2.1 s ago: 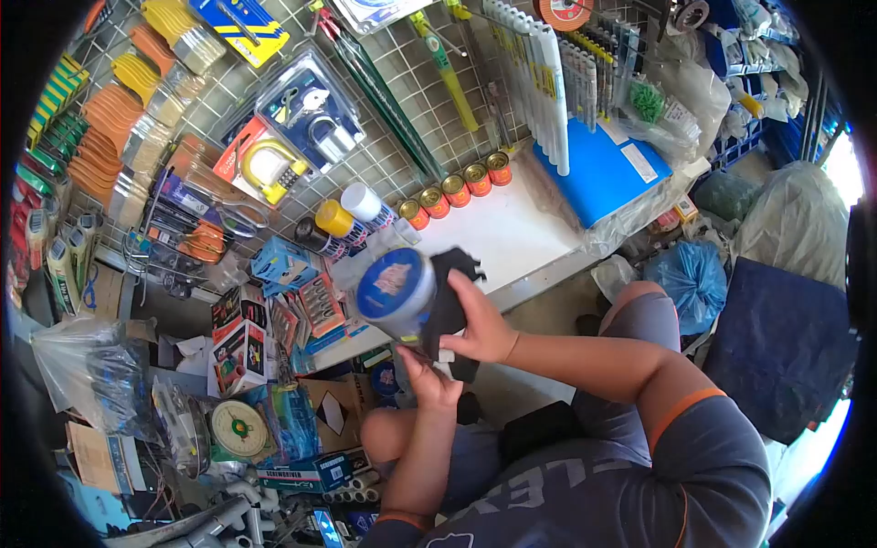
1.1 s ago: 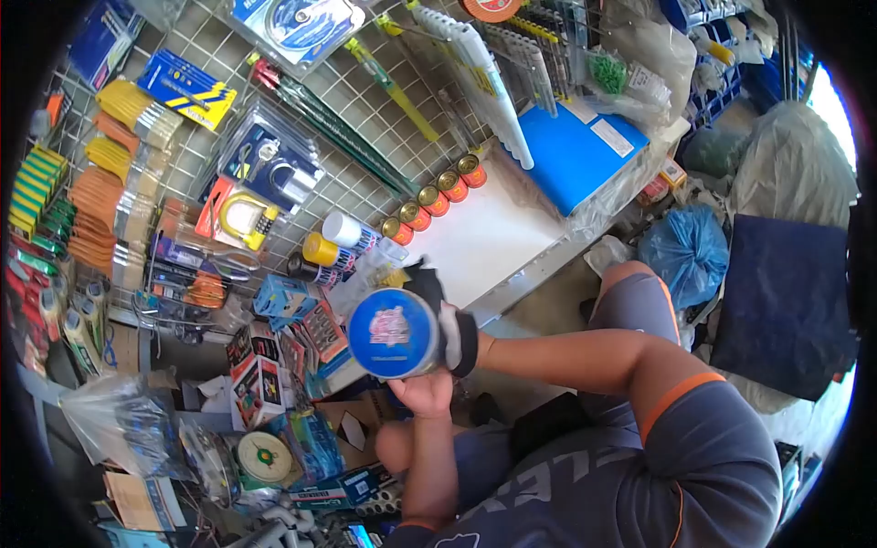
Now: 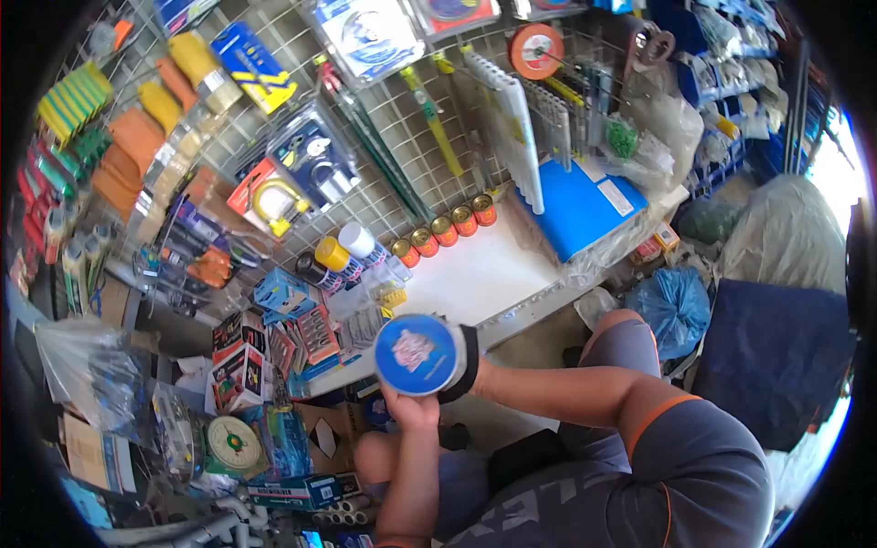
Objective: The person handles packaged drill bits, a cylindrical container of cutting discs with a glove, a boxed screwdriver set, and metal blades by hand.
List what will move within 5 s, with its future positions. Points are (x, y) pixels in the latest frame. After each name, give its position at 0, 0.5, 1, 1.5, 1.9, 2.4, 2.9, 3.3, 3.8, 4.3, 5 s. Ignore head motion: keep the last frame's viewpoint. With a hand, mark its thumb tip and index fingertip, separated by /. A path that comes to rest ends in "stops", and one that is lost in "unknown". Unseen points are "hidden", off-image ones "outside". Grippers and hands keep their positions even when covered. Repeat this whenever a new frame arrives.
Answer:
cylindrical container with blue lid: (419, 356) (440, 357) (427, 349) (422, 355) (442, 347) (448, 358) (400, 365) (398, 350) (414, 347) (409, 349) (376, 381)
black glove with white trim: (463, 360) (461, 335) (443, 349) (429, 345) (486, 366) (487, 333) (434, 366) (438, 329) (467, 371) (469, 367) (453, 387)
left hand: (383, 367)/(395, 342) (400, 373)/(428, 352) (384, 368)/(408, 341) (390, 364)/(403, 341) (387, 372)/(407, 347) (407, 387)/(437, 360) (387, 372)/(402, 352) (369, 376)/(393, 350) (384, 389)/(397, 353) (378, 390)/(393, 353) (381, 412)/(346, 369)
right hand: (416, 370)/(405, 338) (425, 338)/(413, 326) (416, 354)/(407, 320) (428, 345)/(407, 322) (459, 322)/(437, 321) (461, 308)/(435, 310) (430, 391)/(426, 339) (416, 405)/(421, 337) (452, 317)/(419, 319) (451, 310)/(415, 322) (442, 336)/(402, 362)

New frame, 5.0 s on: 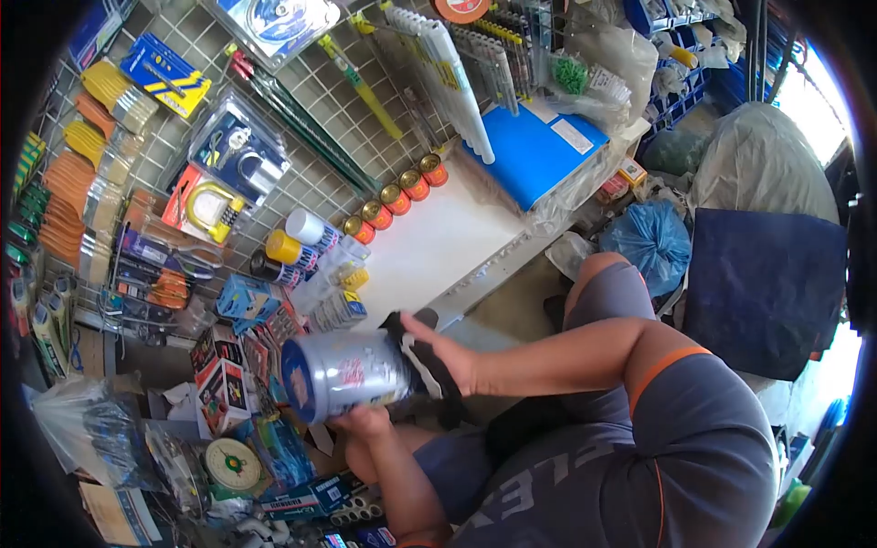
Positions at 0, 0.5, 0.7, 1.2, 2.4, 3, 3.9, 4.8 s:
cylindrical container with blue lid: (345, 374) (340, 374) (351, 373) (363, 376) (373, 359) (340, 368) (353, 376) (336, 364)
black glove with white trim: (428, 366) (424, 382) (415, 401) (417, 353) (435, 356) (428, 370) (427, 411) (360, 326)
left hand: (357, 407)/(315, 367) (358, 412)/(307, 358) (380, 409)/(303, 372) (400, 410)/(335, 370) (406, 389)/(327, 366) (358, 391)/(301, 375) (367, 404)/(313, 376) (353, 382)/(349, 349)
right hand: (404, 314)/(369, 348) (391, 333)/(363, 357) (390, 329)/(383, 361) (401, 315)/(378, 339) (425, 299)/(388, 329) (405, 317)/(387, 355) (410, 339)/(394, 379) (377, 423)/(332, 416)

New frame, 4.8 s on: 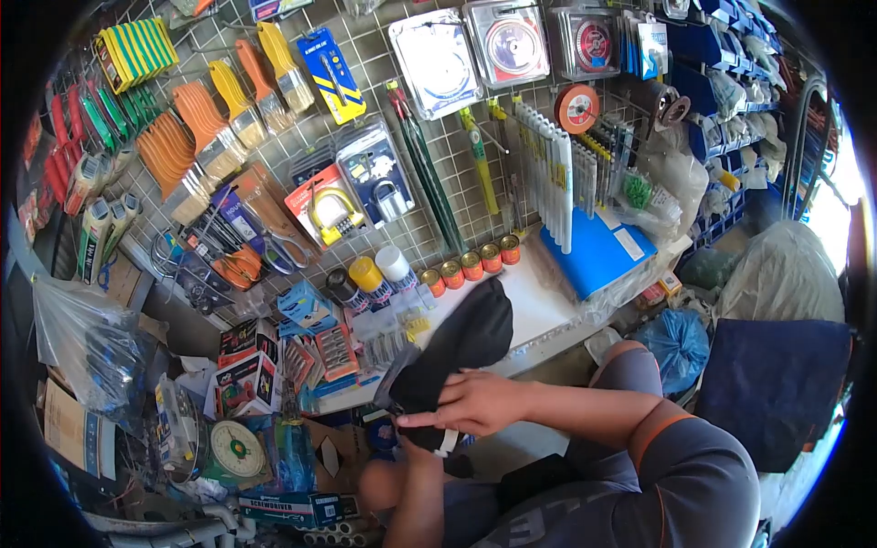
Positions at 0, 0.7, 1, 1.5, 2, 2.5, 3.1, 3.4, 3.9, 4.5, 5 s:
cylindrical container with blue lid: (404, 384) (419, 388) (424, 385) (432, 391) (441, 398) (420, 367) (516, 395) (517, 371) (521, 359) (479, 381) hidden
black glove with white trim: (459, 349) (459, 385) (472, 383) (459, 369) (506, 390) (499, 327) (503, 375) (556, 327) (572, 345) (567, 327) (546, 339)
left hand: (418, 403)/(419, 375) (411, 411)/(428, 380) (416, 406)/(410, 379) (413, 411)/(426, 385) (414, 418)/(420, 367) (426, 397)/(417, 373) (540, 417)/(489, 378) (542, 400)/(488, 362) (543, 383)/(494, 354) (498, 387)/(455, 383) (463, 367)/(454, 361)
right hand: (447, 435)/(407, 421) (461, 440)/(426, 407) (458, 407)/(448, 353) (457, 442)/(423, 397) (469, 417)/(471, 375) (479, 351)/(467, 320) (486, 365)/(478, 342) (528, 304)/(522, 291) (535, 325)/(539, 319) (539, 312)/(536, 301) (522, 338)/(516, 322)

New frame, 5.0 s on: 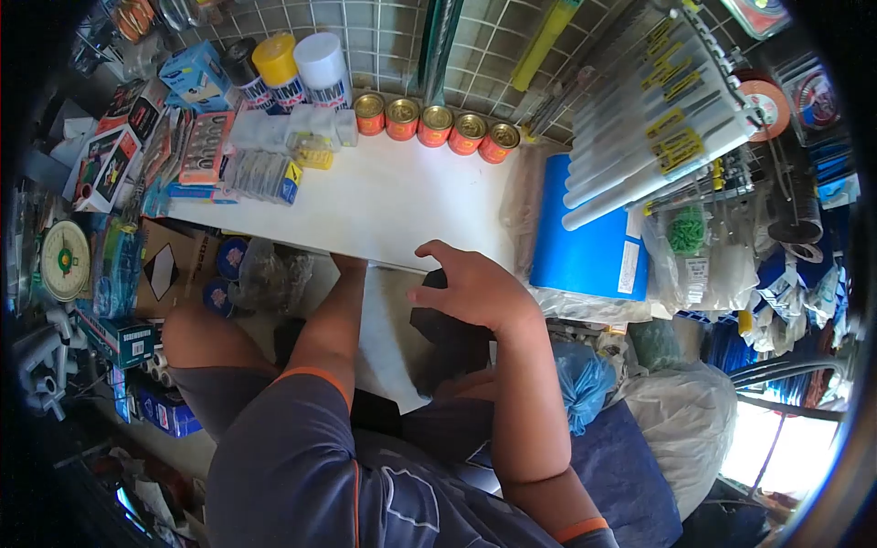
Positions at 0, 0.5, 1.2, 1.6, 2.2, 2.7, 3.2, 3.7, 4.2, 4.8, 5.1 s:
black glove with white trim: (447, 318) (467, 317) (460, 315) (334, 328) (435, 379) (414, 369) (411, 368) (386, 397) (276, 465) (427, 412) (496, 342)
teal screwdriver box: (114, 334) (114, 334) (114, 334) (114, 334) (114, 334) (108, 332) (103, 350) (121, 415) (174, 319) (355, 294) (401, 256)
left hand: (356, 227)/(351, 213) (393, 239)/(386, 217) (460, 443)/(452, 409) (317, 489)/(322, 435) (104, 365)/(98, 366) (102, 340)/(121, 326) (102, 373)/(119, 353) (134, 469)/(137, 437) (163, 392)/(190, 346) (355, 356)/(371, 334) (426, 287)/(439, 287)
right hand: (416, 297)/(428, 257) (437, 285)/(447, 250) (423, 285)/(436, 257) (290, 312)/(304, 286) (398, 351)/(411, 323) (382, 339)/(392, 311) (377, 334)/(393, 307) (335, 364)/(342, 329) (294, 429)/(245, 365) (413, 353)/(406, 318) (481, 282)/(515, 247)

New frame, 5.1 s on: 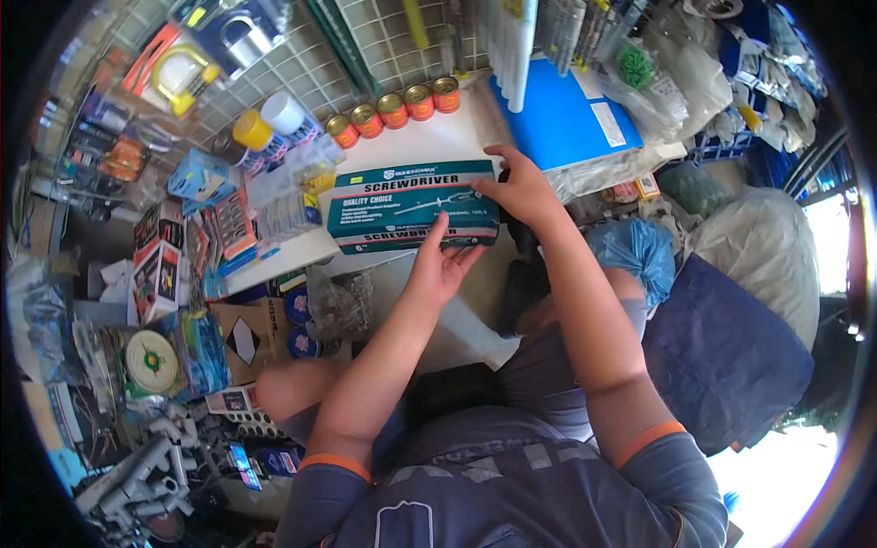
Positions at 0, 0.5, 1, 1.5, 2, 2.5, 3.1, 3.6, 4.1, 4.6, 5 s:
black glove with white trim: (522, 230) (503, 256) (496, 347) (519, 277) (486, 237) (490, 235) (475, 251) (435, 268) (459, 215) (475, 225) (474, 227)
teal screwdriver box: (414, 207) (414, 201) (420, 208) (407, 183) (404, 189) (402, 187) (399, 190) (399, 190) (402, 180) (412, 181) (413, 181)
blue-handled screwdriver in plastic sleeve: hidden hidden hidden (423, 204) (423, 204) (406, 212) (381, 239) (350, 249) (379, 183) (399, 209) (398, 210)
left hand: (441, 214)/(457, 215) (436, 213)/(445, 213) (398, 243)/(406, 225) (354, 166)/(313, 128) (360, 247)/(301, 212) (362, 249)/(285, 216) (342, 265)/(324, 242) (306, 269)/(307, 253) (354, 264)/(357, 240) (357, 263)/(338, 235) (362, 264)/(347, 231)
right hand: (478, 187)/(492, 150) (461, 220)/(462, 184) (454, 335)/(440, 306) (446, 261)/(441, 209) (471, 216)/(475, 189) (470, 211)/(473, 183) (456, 222)/(459, 203) (420, 234)/(421, 207) (460, 171)/(466, 141) (463, 202)/(463, 178) (465, 205)/(465, 186)

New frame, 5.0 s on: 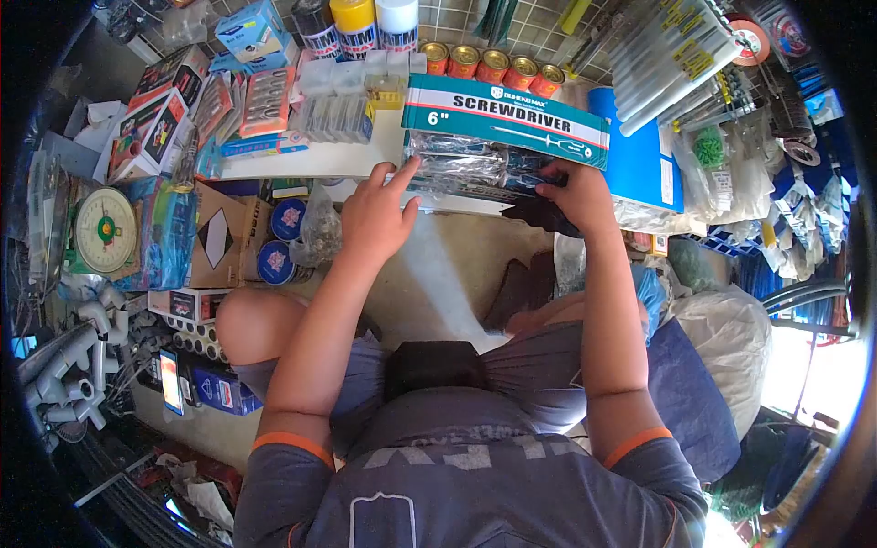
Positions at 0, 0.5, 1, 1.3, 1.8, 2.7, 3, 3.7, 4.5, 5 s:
black glove with white trim: (540, 215) (616, 268) (585, 256) (586, 266) (576, 269) (555, 274) (551, 274) (548, 279) (524, 272) (535, 273)
teal screwdriver box: (504, 144) (498, 164) (499, 171) (496, 174) stops
left hand: (416, 202)/(417, 160) (406, 172)/(382, 130) (420, 167)/(415, 149) (410, 157)/(400, 149) (417, 192)/(400, 176) (407, 189)/(401, 191) (411, 190)/(399, 189) (409, 190)/(403, 196) (415, 187)/(403, 184) (415, 186)/(402, 184)
right hand: (542, 190)/(549, 173) (621, 190)/(621, 204) (588, 199)/(591, 180) (581, 207)/(581, 204) (560, 222)/(572, 216) (555, 222)/(562, 220) (556, 222)/(567, 215) (557, 219)/(564, 216) (554, 219)/(547, 212) (557, 221)/(555, 214)

